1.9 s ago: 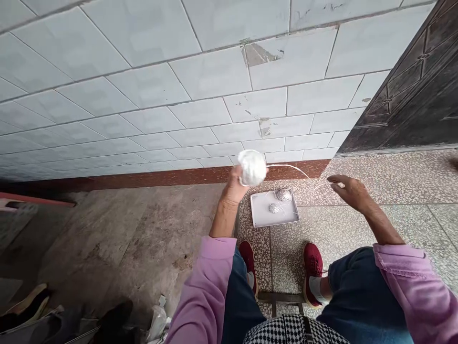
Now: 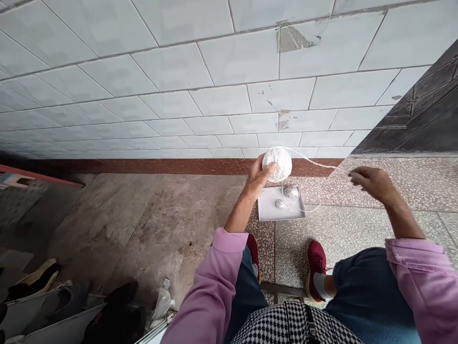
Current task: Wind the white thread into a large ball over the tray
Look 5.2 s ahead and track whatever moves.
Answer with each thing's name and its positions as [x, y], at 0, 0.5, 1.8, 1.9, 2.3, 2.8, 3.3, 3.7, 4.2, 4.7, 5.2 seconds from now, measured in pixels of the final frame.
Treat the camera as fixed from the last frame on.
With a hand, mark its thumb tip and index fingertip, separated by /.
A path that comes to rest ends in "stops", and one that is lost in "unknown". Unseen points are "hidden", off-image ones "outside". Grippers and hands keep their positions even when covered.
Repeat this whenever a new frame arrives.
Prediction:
large white thread ball: [277, 164] [306, 193] [298, 188] [298, 188] [299, 191] [293, 188] [295, 178] [276, 169] [291, 182] [295, 198] [284, 174]
left hand: [277, 163]/[274, 154] [309, 199]/[309, 181] [300, 186]/[299, 181] [301, 184]/[301, 181] [301, 185]/[303, 183] [302, 186]/[296, 177] [289, 171]/[295, 167] [273, 156]/[277, 159] [294, 181]/[295, 170] [301, 198]/[304, 184] [292, 176]/[284, 161]
right hand: [344, 171]/[349, 179] [316, 186]/[305, 178] [303, 175]/[305, 178] [304, 175]/[307, 178] [313, 169]/[322, 179] [312, 171]/[321, 182] [302, 187]/[303, 190] [298, 211]/[305, 216] [315, 180]/[309, 164] [303, 182]/[305, 186] [292, 187]/[295, 185]

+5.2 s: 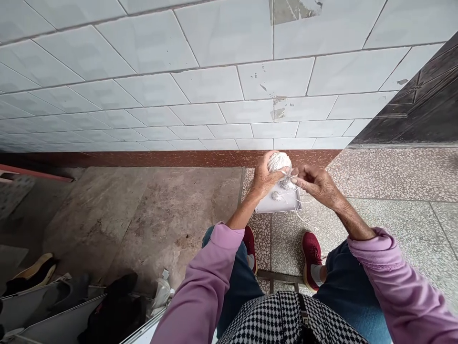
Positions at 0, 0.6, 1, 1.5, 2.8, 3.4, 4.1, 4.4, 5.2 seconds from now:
large white thread ball: [280, 166] [288, 169] [267, 158] [288, 174] [285, 164] [275, 159] [285, 172] [286, 173] [280, 171]
left hand: [288, 169]/[280, 153] [286, 162]/[291, 160] [261, 148]/[265, 147] [289, 174]/[292, 158] [289, 180]/[281, 149] [273, 153]/[274, 148] [289, 176]/[288, 160] [285, 176]/[287, 160] [288, 178]/[282, 157]
right hand: [288, 181]/[292, 179] [288, 181]/[290, 184] [325, 182]/[329, 188] [295, 167]/[286, 151] [292, 173]/[301, 169] [299, 176]/[303, 176] [293, 173]/[285, 159] [298, 174]/[295, 167] [326, 157]/[322, 161]

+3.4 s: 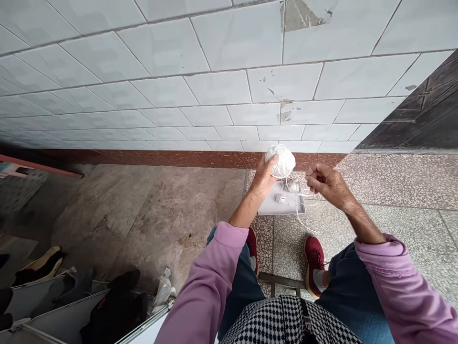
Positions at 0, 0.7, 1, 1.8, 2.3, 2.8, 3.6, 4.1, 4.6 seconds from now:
large white thread ball: [281, 161] [290, 174] [291, 175] [285, 173] [276, 162] [264, 158] [267, 174] [244, 165] [244, 164]
left hand: [279, 155]/[279, 150] [294, 178]/[293, 162] [291, 178]/[293, 162] [293, 180]/[287, 159] [268, 151]/[278, 151] [258, 149]/[263, 146] [259, 167]/[275, 162] [252, 168]/[240, 152] [252, 166]/[240, 150]
right hand: [304, 178]/[308, 179] [298, 175]/[290, 161] [303, 177]/[300, 170] [332, 160]/[328, 164] [308, 203]/[301, 203] [334, 194]/[329, 194] [275, 183]/[278, 185] [359, 143]/[363, 144] [357, 174]/[361, 168]

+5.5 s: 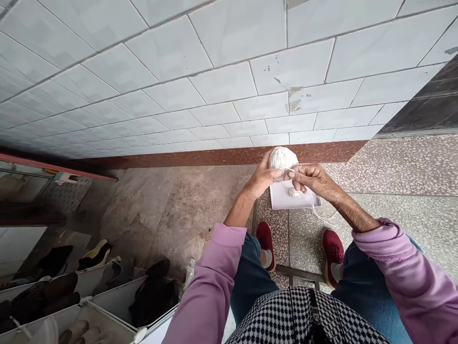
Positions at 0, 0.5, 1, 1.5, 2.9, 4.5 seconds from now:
large white thread ball: [283, 162] [264, 159] [288, 180] [279, 163] [286, 163] [300, 166]
left hand: [282, 170]/[282, 150] [262, 152]/[263, 145] [287, 180]/[294, 165] [276, 157]/[278, 150] [287, 158]/[280, 151] [294, 160]/[301, 152]
right hand: [286, 173]/[289, 185] [329, 176]/[330, 181] [292, 168]/[284, 167] [289, 167]/[296, 178] [288, 175]/[296, 182] [304, 163]/[311, 173]

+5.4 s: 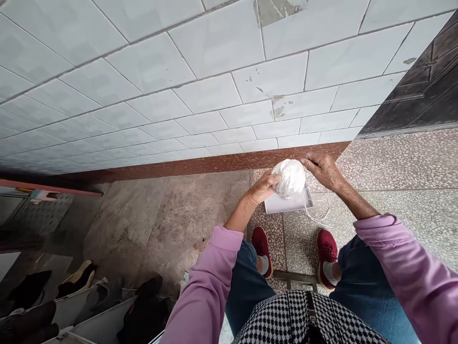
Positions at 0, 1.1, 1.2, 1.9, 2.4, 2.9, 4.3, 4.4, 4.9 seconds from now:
large white thread ball: [289, 179] [295, 180] [295, 182] [270, 164] [270, 165] [293, 190] [281, 169] [273, 161] [281, 174]
left hand: [280, 175]/[292, 166] [288, 176]/[298, 174] [289, 174]/[298, 179] [260, 153]/[274, 156] [277, 165]/[263, 160] [290, 184]/[295, 187] [274, 169]/[282, 157] [271, 161]/[270, 153] [282, 175]/[280, 165]
right hand: [297, 160]/[309, 170] [295, 158]/[305, 169] [297, 155]/[305, 165] [280, 182]/[281, 188] [277, 190]/[283, 199] [297, 161]/[314, 168] [282, 169]/[292, 177] [277, 180]/[283, 188] [294, 172]/[302, 181]

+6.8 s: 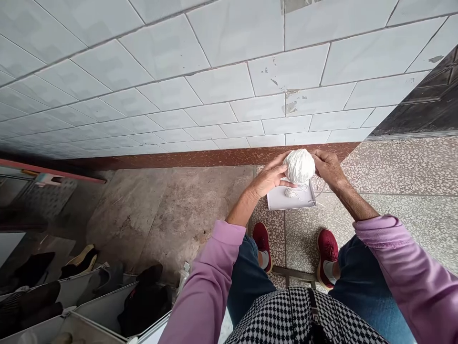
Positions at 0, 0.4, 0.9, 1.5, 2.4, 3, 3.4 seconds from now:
large white thread ball: [299, 167] [291, 163] [277, 160] [284, 163] [288, 169] [282, 163] [284, 164]
left hand: [291, 165]/[296, 151] [293, 163]/[290, 153] [273, 150]/[277, 153] [292, 171]/[281, 151] [295, 175]/[289, 160] [290, 167]/[281, 153] [294, 170]/[285, 154]
right hand: [303, 153]/[310, 164] [295, 160]/[301, 170] [288, 182]/[287, 186] [294, 181]/[296, 186] [308, 155]/[310, 158] [364, 256]/[332, 244] unknown

